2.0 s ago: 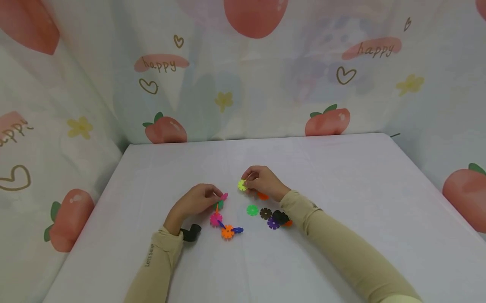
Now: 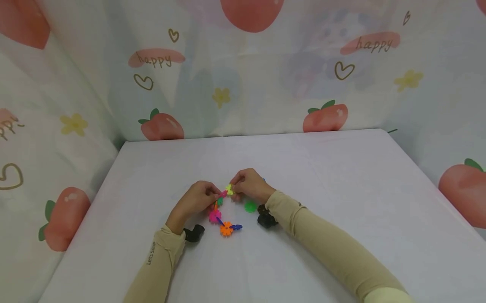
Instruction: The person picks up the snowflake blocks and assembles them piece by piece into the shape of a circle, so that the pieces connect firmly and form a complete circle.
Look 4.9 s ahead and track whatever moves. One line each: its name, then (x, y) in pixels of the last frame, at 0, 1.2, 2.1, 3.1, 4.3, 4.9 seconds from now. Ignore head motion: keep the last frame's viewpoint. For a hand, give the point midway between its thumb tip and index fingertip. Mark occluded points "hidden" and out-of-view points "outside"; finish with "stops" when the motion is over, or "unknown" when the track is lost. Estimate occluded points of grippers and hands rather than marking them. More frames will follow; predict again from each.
multicolored snowflake block chain: (216, 217) (216, 222) (215, 229) (218, 225) stops
yellow snowflake block: (229, 190) (224, 193) (222, 199) (220, 194) stops
blue snowflake block: hidden hidden (259, 181) (252, 181) (229, 194) (227, 190)
left hand: (229, 196) (226, 186) (230, 196) (228, 192) stops
right hand: (240, 187) (238, 184) (268, 180) (262, 181) (240, 194) (239, 190)

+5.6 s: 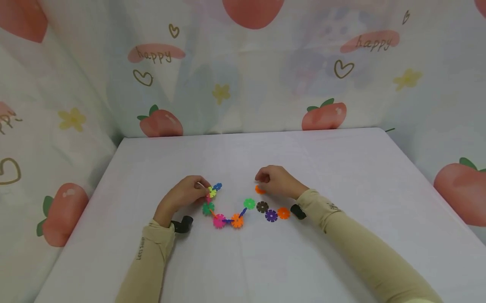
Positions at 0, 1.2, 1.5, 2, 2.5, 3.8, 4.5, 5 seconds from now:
yellow snowflake block: (211, 193) (212, 194) (211, 194) (213, 194) (214, 193) (208, 199) (208, 202) (206, 204)
blue snowflake block: (217, 187) (216, 187) (216, 187) (217, 187) (219, 188) (214, 192) (213, 195) (212, 196)
orange snowflake block: (260, 189) (243, 183) (237, 183) (229, 185) (227, 184) (220, 188) (219, 190) (218, 192)
light green snowflake block: (250, 204) (250, 204) (250, 204) (250, 204) (250, 204) (250, 204) (250, 198) (246, 194)
right hand: (267, 183) (253, 179) (246, 180) (238, 181) (236, 181) (258, 197) (259, 197) (255, 192)

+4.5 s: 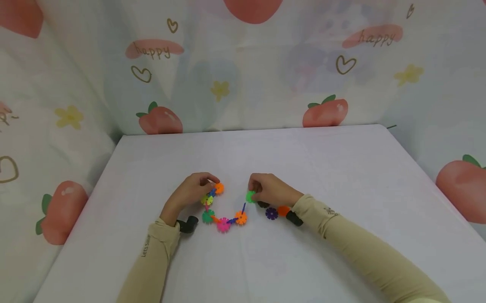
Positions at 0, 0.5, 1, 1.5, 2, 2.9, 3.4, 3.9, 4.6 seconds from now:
yellow snowflake block: (207, 200) (206, 202) (206, 202) (207, 203) (208, 205) (207, 205) (203, 210) stops
blue snowflake block: (213, 193) (212, 195) (212, 194) (213, 195) (214, 197) (211, 197) (207, 201) stops
orange snowflake block: (219, 189) (218, 190) (218, 190) (219, 190) (220, 192) (216, 191) (213, 194) (209, 197) (210, 198)
light green snowflake block: (251, 196) (246, 192) (235, 189) (228, 189) (224, 189) (223, 187) (219, 190) stops
orange snowflake block: (283, 210) (283, 210) (283, 210) (283, 210) (283, 210) (283, 210) (283, 210) (283, 211) (272, 193)
left hand: (225, 185) (226, 187) (226, 187) (226, 187) (227, 189) (224, 187) (220, 190) stops
right hand: (259, 195) (255, 190) (247, 188) (240, 189) (237, 191) (253, 188) (280, 200) (291, 210) (281, 190)

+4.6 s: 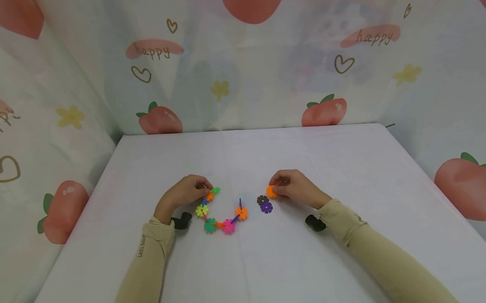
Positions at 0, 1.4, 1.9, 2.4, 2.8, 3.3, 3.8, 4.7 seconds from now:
yellow snowflake block: (202, 211) (201, 210) (202, 211) (202, 211) (203, 211) (205, 215) (206, 216) (205, 224)
blue snowflake block: (205, 202) (205, 201) (205, 201) (205, 202) (205, 201) (207, 206) (207, 207) (204, 215)
orange snowflake block: (210, 197) (210, 196) (210, 196) (210, 197) (210, 196) (211, 199) (208, 200) (204, 206)
light green snowflake block: (216, 191) (216, 190) (216, 190) (215, 191) (214, 190) (214, 192) (215, 193) (208, 199)
orange snowflake block: (272, 191) (228, 186) (224, 187) (222, 187) (221, 187) (221, 188) (221, 189) (215, 194)
right hand: (280, 189) (238, 182) (235, 183) (233, 184) (231, 184) (235, 181) (259, 182) (276, 204)

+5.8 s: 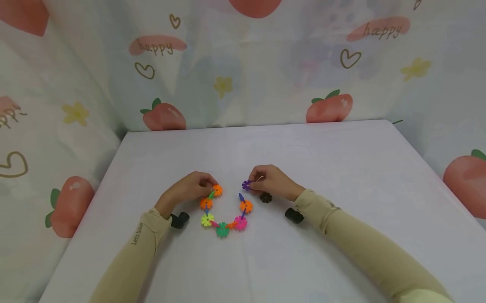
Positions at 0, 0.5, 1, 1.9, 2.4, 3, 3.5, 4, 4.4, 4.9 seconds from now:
purple snowflake block: (247, 185) (231, 186) (225, 188) stops
brown snowflake block: (266, 197) (266, 197) (266, 197) (266, 197) (266, 197) (265, 197) (264, 196) (255, 187) (249, 186) (238, 185)
right hand: (258, 185) (243, 187) (238, 188) (237, 190) (261, 186) (275, 197) (273, 194) (266, 188) (259, 186) (248, 183)

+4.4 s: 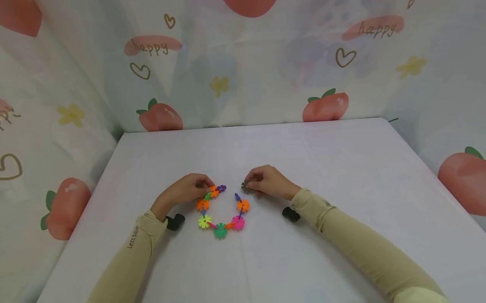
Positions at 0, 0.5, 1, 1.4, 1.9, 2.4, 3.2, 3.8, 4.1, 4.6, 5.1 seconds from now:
brown snowflake block: (246, 186) (235, 185) (230, 187) (229, 189) (228, 189) (228, 189) (228, 185) (227, 188) (227, 190) (227, 192) (227, 194)
left hand: (220, 190) (221, 190) (221, 189) (220, 189) (219, 190) (219, 190) (235, 185) (238, 192) stops
right hand: (256, 185) (245, 183) (239, 182) (237, 184) (235, 183) (237, 183) (246, 198) (245, 202) stops

